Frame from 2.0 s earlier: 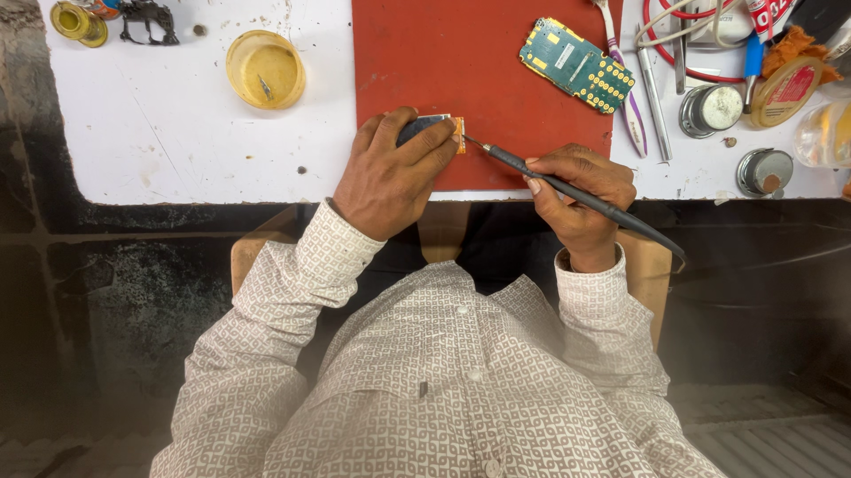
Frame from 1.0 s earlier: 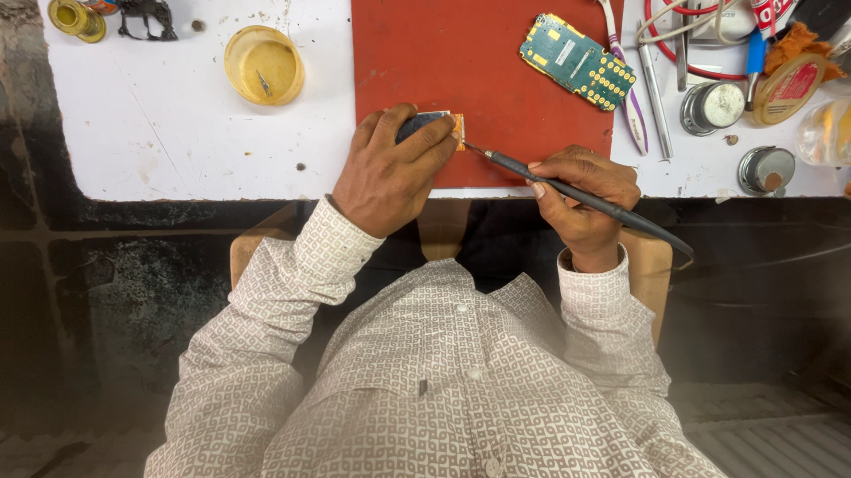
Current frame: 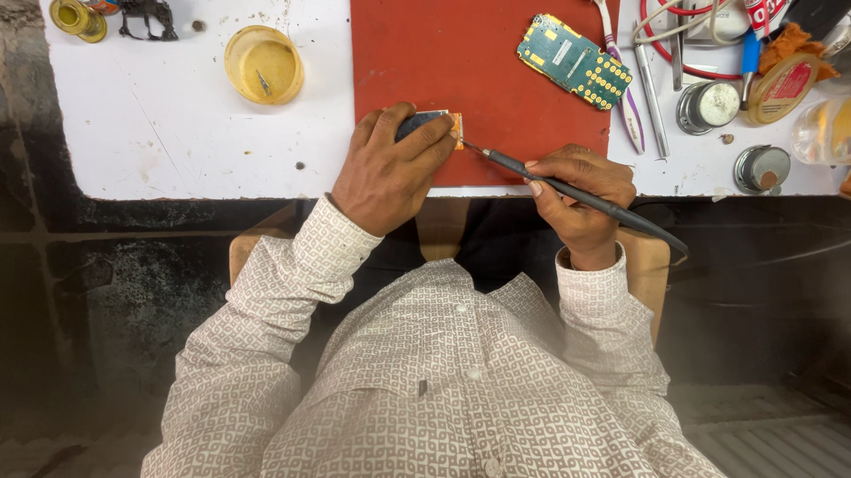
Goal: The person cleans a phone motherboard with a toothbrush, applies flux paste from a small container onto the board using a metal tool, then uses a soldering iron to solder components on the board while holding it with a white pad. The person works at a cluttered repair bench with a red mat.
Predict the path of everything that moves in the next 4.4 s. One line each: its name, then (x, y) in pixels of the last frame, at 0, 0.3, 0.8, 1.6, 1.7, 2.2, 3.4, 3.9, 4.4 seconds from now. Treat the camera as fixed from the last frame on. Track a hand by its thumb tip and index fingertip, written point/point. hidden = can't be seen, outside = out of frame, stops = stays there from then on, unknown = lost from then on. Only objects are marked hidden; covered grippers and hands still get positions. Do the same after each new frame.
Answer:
black soldering iron: (576, 194) (588, 187) (588, 179) (592, 177) (591, 178) (589, 177) (573, 187) (575, 184) (554, 203)
left hand: (432, 158)/(451, 132) (435, 161)/(449, 134) (432, 153)/(441, 127) (426, 102)/(431, 92) (434, 101)/(438, 92) (438, 145)/(450, 134) stops
right hand: (530, 179)/(536, 163) (548, 174)/(552, 159) (555, 166)/(559, 150) (559, 163)/(562, 146) (558, 164)/(561, 146) (553, 161)/(557, 147) (529, 160)/(533, 151) (532, 159)/(534, 148) (519, 176)/(524, 168)

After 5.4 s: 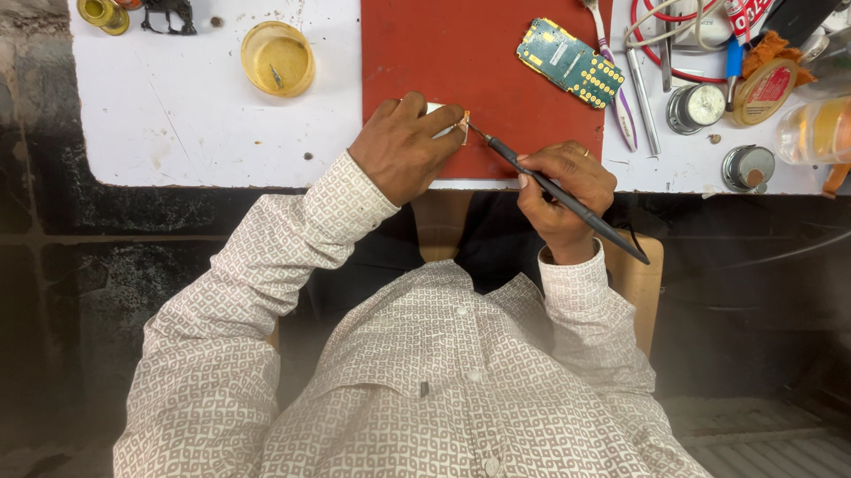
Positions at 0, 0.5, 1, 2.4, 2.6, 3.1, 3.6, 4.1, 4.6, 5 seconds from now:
black soldering iron: (558, 194) (562, 189) (562, 193) (566, 190) (566, 197) (637, 118) (614, 99) (531, 178) (526, 93) (501, 112)
white-backed phone display with orange flex cable: (437, 122) (438, 122) (438, 122) (442, 124) (442, 124) (438, 125) (436, 127) (438, 143) (421, 159) (406, 153)
green phone motherboard: (570, 64) (570, 64) (570, 64) (570, 64) (570, 64) (570, 64) (565, 70) (483, 131) (463, 132) (463, 141)
left hand: (440, 144)/(454, 131) (441, 143)/(454, 131) (440, 144)/(455, 132) (451, 147)/(456, 134) (452, 146)/(455, 134) (444, 147)/(457, 124) (443, 147)/(449, 101) (460, 155)/(450, 115) (436, 175)/(426, 139) (419, 161)/(415, 132)
right hand: (523, 168)/(527, 157) (526, 163)/(529, 152) (523, 169)/(529, 158) (526, 171)/(532, 161) (526, 177)/(532, 165) (603, 102)/(620, 75) (575, 101)/(600, 71) (463, 186)/(520, 167) (498, 132)/(498, 86) (474, 146)/(473, 100)

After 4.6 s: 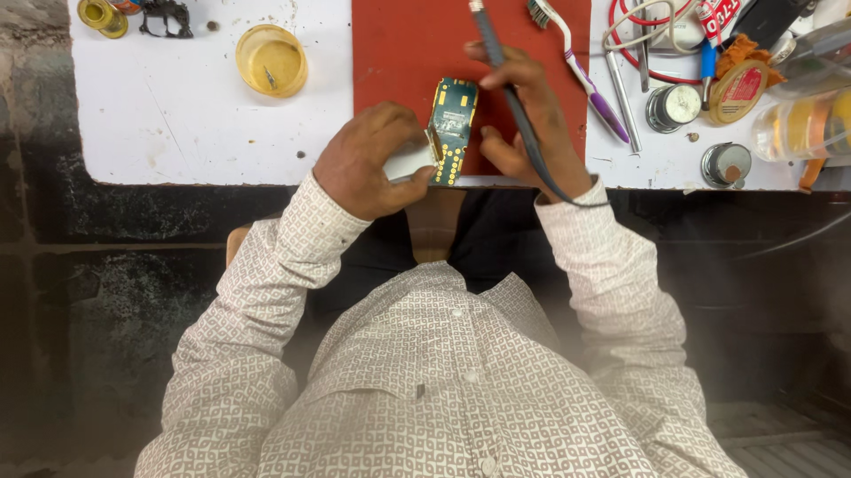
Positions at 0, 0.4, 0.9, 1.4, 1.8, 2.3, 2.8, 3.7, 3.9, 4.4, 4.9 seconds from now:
black soldering iron: (511, 93) (488, 111) (521, 127) (527, 134) (528, 138) (535, 143) (530, 140) (504, 130) (503, 129) (545, 119) (542, 130)
white-backed phone display with orange flex cable: (411, 158) (396, 153) (399, 157) (406, 150) (436, 155) (437, 160) (431, 148) (430, 142) (429, 135) (446, 151) (469, 146)
green phone motherboard: (451, 130) (452, 140) (466, 149) (466, 152) (473, 151) (474, 159) (465, 136) (463, 128) (461, 130) (482, 90) (489, 82)
left hand: (426, 174)/(415, 139) (410, 160)/(406, 132) (413, 173)/(410, 132) (420, 168)/(416, 123) (447, 176)/(451, 127) (448, 182)/(455, 130) (437, 163)/(450, 133) (446, 168)/(449, 131) (454, 144)/(443, 98) (459, 108)/(458, 104) (468, 101)/(468, 98)
right hand: (485, 132)/(484, 85) (463, 146)/(461, 101) (482, 155)/(496, 115) (481, 162)/(503, 119) (483, 170)/(506, 125) (487, 182)/(516, 131) (478, 157)/(513, 124) (455, 146)/(486, 108) (450, 146)/(484, 107) (474, 122)/(532, 91) (484, 121)/(532, 99)

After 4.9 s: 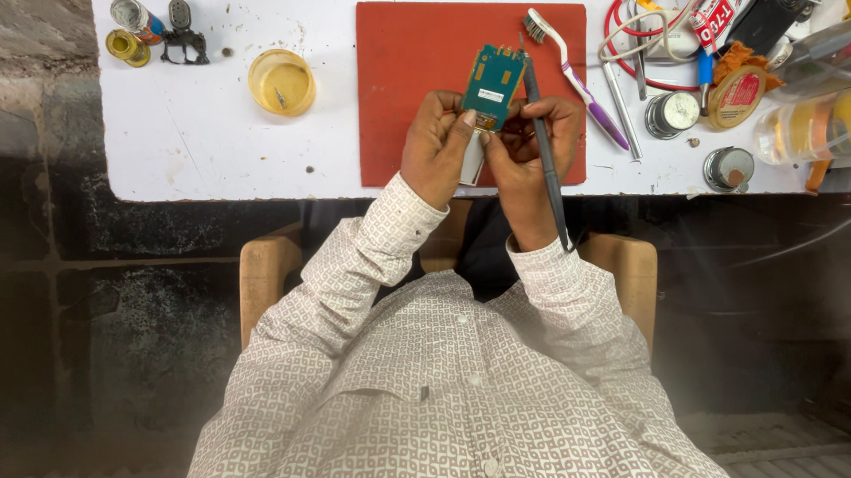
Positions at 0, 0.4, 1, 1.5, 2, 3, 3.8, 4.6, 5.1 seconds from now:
black soldering iron: (543, 139) (543, 142) (532, 192) (528, 189) (528, 189) (527, 187) (524, 183) stops
white-backed phone display with orange flex cable: (472, 157) (472, 161) (428, 148) stops
green phone motherboard: (489, 94) (489, 95) (459, 83) (461, 86) stops
left hand: (470, 113)/(470, 110) (471, 118)/(478, 105) (438, 109)/(446, 92) stops
right hand: (486, 132)/(532, 110) (495, 132)/(535, 113) (513, 179)/(518, 158) (507, 174)/(512, 156) (509, 172)/(513, 154) (508, 170)/(513, 153) (506, 168)/(510, 151) stops

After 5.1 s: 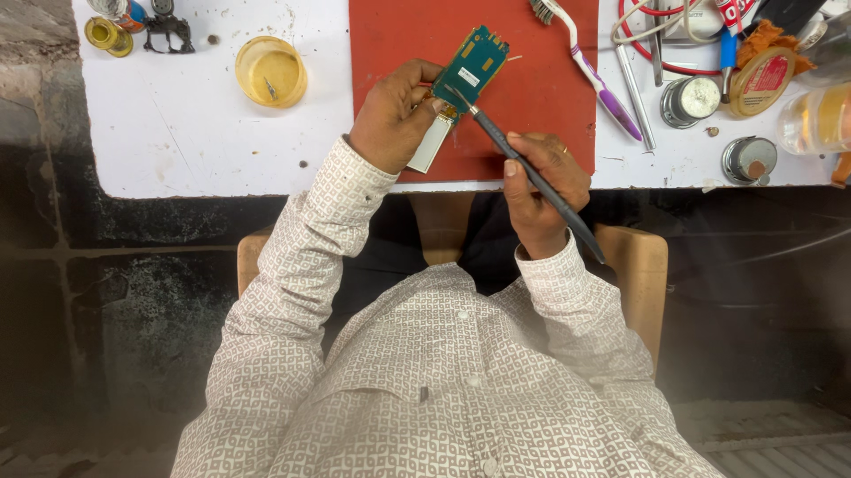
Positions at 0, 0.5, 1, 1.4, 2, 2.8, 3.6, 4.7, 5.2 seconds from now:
black soldering iron: (529, 171) (524, 172) (524, 172) (526, 169) (525, 167) (519, 171) (557, 162) hidden hidden
white-backed phone display with orange flex cable: (429, 142) (430, 142) (429, 143) (430, 143) (429, 142) (428, 142) (419, 139) (401, 142) (407, 151)
green phone motherboard: (468, 76) (467, 76) (467, 76) (467, 76) (468, 76) (467, 77) (459, 71) (447, 91) (456, 101)
left hand: (441, 101)/(449, 83) (441, 101)/(449, 83) (441, 100)/(449, 83) (442, 101)/(450, 83) (442, 100)/(450, 83) (440, 101)/(450, 82) (434, 95)/(446, 78) (423, 106)/(438, 93) (428, 116)/(441, 102)
right hand: (505, 158)/(509, 139) (504, 157)/(508, 138) (503, 156)/(509, 135) (503, 156)/(507, 136) (503, 155)/(507, 133) (497, 157)/(504, 134) (547, 149)/(547, 129) unknown

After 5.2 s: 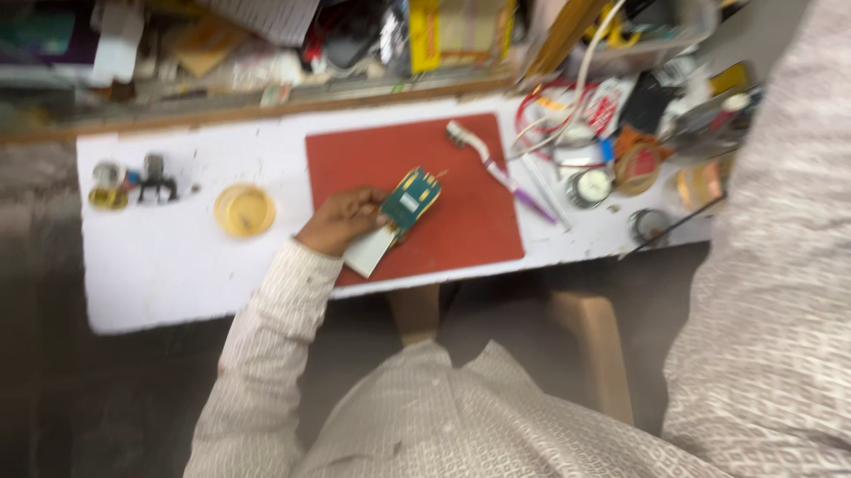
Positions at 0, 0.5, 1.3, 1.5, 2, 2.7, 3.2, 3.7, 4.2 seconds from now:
black soldering iron: hidden (657, 277) (475, 254) stops
white-backed phone display with orange flex cable: (371, 250) (401, 243) (415, 257) stops
green phone motherboard: (408, 203) (427, 192) (430, 202) stops
left hand: (385, 218)/(396, 205) (411, 211)/(412, 198) (414, 215)/(424, 209) (415, 218)/(424, 209) (427, 221)/(426, 207) (424, 223)/(422, 211) (424, 223)/(427, 214) stops

